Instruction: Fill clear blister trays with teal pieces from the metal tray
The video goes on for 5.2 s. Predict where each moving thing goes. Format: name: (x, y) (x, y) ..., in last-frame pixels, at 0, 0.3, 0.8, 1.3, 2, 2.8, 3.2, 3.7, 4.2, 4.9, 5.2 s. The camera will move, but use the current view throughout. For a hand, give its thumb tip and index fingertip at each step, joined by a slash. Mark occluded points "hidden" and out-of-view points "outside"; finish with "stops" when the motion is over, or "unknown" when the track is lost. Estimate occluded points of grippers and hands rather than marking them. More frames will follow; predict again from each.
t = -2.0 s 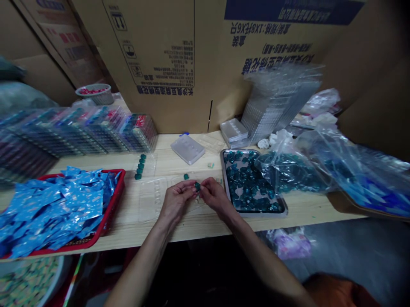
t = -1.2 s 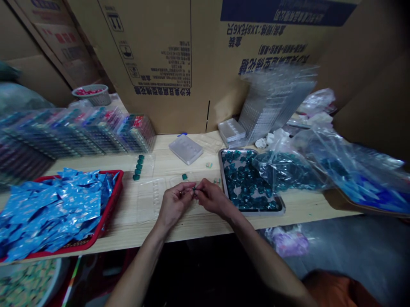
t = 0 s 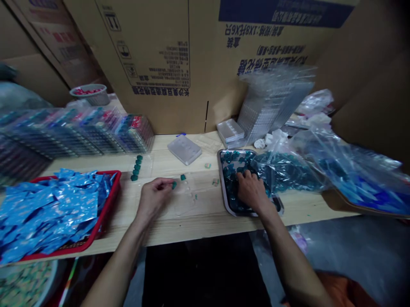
small teal piece: (174, 184) (186, 183) (187, 183) hidden hidden hidden hidden hidden hidden (183, 179) (183, 179)
small teal piece: hidden hidden hidden (201, 180) (187, 182) (193, 188) (187, 185) (190, 187) (188, 187) stops
small teal piece: hidden hidden hidden hidden hidden hidden hidden (200, 191) (196, 187) (187, 192) (188, 190)
left hand: (175, 185)/(174, 180) (183, 183)/(189, 182) (184, 186)/(189, 184) (206, 182)/(204, 179) (187, 181)/(186, 176) (193, 189)/(195, 184) (185, 187)/(189, 185) (189, 192)/(197, 190) (195, 186)/(195, 183) (186, 195)/(191, 192) (187, 190)/(191, 190)
right hand: (242, 184)/(238, 178) (241, 187)/(239, 182) (244, 179)/(240, 175) (209, 176)/(210, 174) (200, 185)/(202, 184) (197, 188)/(195, 186) (200, 193)/(193, 188) (202, 196)/(193, 187) (198, 190)/(196, 179) (210, 184)/(208, 181) (217, 187)/(210, 174)

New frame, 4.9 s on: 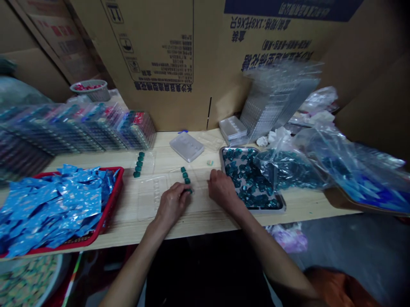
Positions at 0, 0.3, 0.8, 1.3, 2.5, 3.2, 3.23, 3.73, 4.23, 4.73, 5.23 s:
clear blister tray: (184, 187) (184, 187) (184, 187) (184, 187) (184, 187) (184, 187) (184, 187) (175, 180) (158, 175) (147, 171) (147, 171)
clear blister tray: (153, 195) (153, 195) (153, 195) (153, 195) (153, 195) (153, 195) (153, 195) (147, 200) (177, 203) (188, 191) (189, 190)
small teal piece: (185, 175) (185, 175) (185, 175) (185, 175) (185, 175) (185, 175) (185, 175) (184, 169) (167, 167) (151, 165) (151, 165)
small teal piece: (187, 181) (187, 181) (187, 181) (187, 181) (187, 181) (187, 181) (187, 181) (186, 176) (167, 173) (150, 170) (150, 170)
small teal piece: (190, 189) (190, 187) hidden hidden (190, 190) (190, 190) (190, 190) (188, 182) (167, 179) (148, 176) (148, 176)
small teal piece: hidden hidden (203, 183) (197, 183) (194, 192) (193, 198) (194, 198) (194, 187) (171, 185) (147, 182) (147, 182)
left hand: (188, 192)/(194, 190) (189, 188)/(194, 188) (193, 186)/(197, 179) (200, 185)/(196, 179) (192, 196)/(200, 197) (187, 207)/(194, 199) (186, 206)/(192, 197) (162, 208)/(160, 195) (196, 219)/(191, 202) (203, 205)/(193, 188) (211, 178)/(208, 173)
right hand: (212, 182)/(210, 179) (219, 185)/(212, 171) (205, 189)/(198, 176) (202, 189)/(197, 181) (205, 195)/(198, 193) (201, 189)/(199, 177) (201, 189)/(199, 177) (189, 181)/(189, 173) unknown

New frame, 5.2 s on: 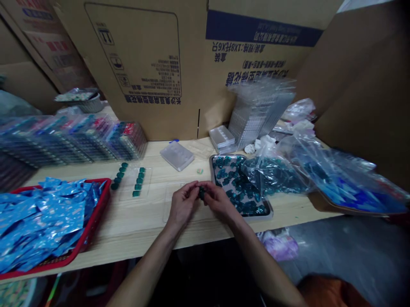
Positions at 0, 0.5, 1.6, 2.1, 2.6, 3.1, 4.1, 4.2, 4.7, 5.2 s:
small teal piece: (201, 190) (172, 185) (180, 182) stops
small teal piece: hidden (182, 204) (180, 206) (179, 205) (187, 188) (174, 187) (182, 189) (178, 192) (178, 183) (183, 185)
left hand: (199, 187)/(197, 182) (174, 186)/(172, 182) (177, 181)/(183, 179) (180, 186)/(185, 186) (185, 187)/(184, 183) (175, 189)/(173, 186) (180, 193)/(185, 188) (179, 193)/(181, 188) (177, 183)/(178, 180) (182, 186)/(186, 187)
right hand: (203, 195)/(197, 186) (186, 207)/(177, 202) (184, 210)/(175, 205) (183, 208)/(175, 204) (189, 194)/(184, 180) (190, 212)/(180, 207) (189, 209)/(181, 207) stops

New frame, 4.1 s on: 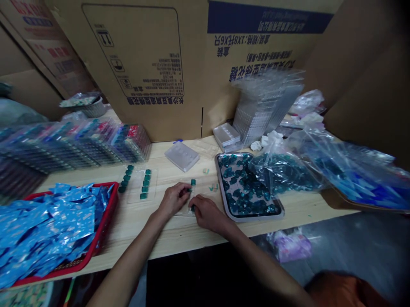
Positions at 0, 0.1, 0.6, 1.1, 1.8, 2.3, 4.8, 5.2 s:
small teal piece: (193, 209) (193, 207) (193, 207) (193, 207) (198, 199) (193, 199) hidden hidden
left hand: (188, 194)/(192, 189) (186, 194)/(188, 189) (184, 184)/(185, 181) (189, 187)/(193, 187) (185, 190)/(185, 192) (191, 198)/(191, 195) unknown
right hand: (197, 210)/(189, 208) (197, 209)/(189, 209) (197, 208)/(189, 209) (197, 209)/(189, 209) (201, 199)/(196, 195) (197, 198)/(193, 193) unknown

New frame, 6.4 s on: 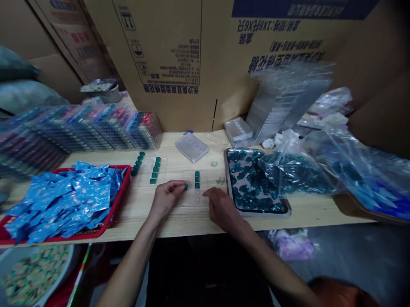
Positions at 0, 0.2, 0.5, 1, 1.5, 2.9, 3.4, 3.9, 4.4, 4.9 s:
small teal piece: (186, 187) (196, 189) (197, 191) (193, 188) stops
small teal piece: hidden hidden hidden hidden hidden (214, 179) (212, 179) (208, 182) (207, 189) (200, 190)
left hand: (188, 186)/(187, 183) (195, 189)/(197, 189) (198, 194)/(201, 198) (195, 200)/(197, 196) (228, 186)/(233, 186) (215, 180)/(212, 173) (214, 179)/(212, 183) (210, 182)/(208, 186) (205, 191)/(207, 195) (203, 191)/(206, 184)
right hand: (213, 201)/(202, 196) (212, 210)/(201, 208) (212, 211)/(202, 208) (246, 191)/(245, 186) (244, 185)/(241, 180) (216, 181)/(216, 182) (216, 182)/(215, 179) (211, 182)/(209, 184) (212, 189)/(209, 187) (207, 189)/(204, 189)

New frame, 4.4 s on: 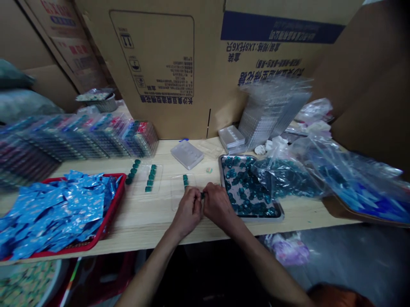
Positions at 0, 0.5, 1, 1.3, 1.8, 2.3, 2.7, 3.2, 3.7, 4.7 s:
small teal piece: (202, 195) (195, 197) (195, 198) (195, 200) (188, 197) (190, 197) (190, 191) (186, 191) (190, 200) (190, 202)
left hand: (201, 198)/(202, 201) (198, 197)/(201, 190) (195, 201)/(197, 190) (194, 199)/(195, 196) (188, 198)/(186, 192) (191, 198)/(189, 193) (190, 194)/(186, 189) (184, 190)/(182, 187) (188, 203)/(194, 203) (178, 217)/(192, 203)
right hand: (207, 195)/(204, 193) (202, 196)/(200, 196) (201, 198)/(200, 197) (201, 197)/(198, 196) (198, 202)/(191, 195) (198, 201)/(189, 202) (199, 198)/(191, 195) (198, 194)/(191, 191) (202, 203)/(195, 195) (201, 217)/(188, 207)

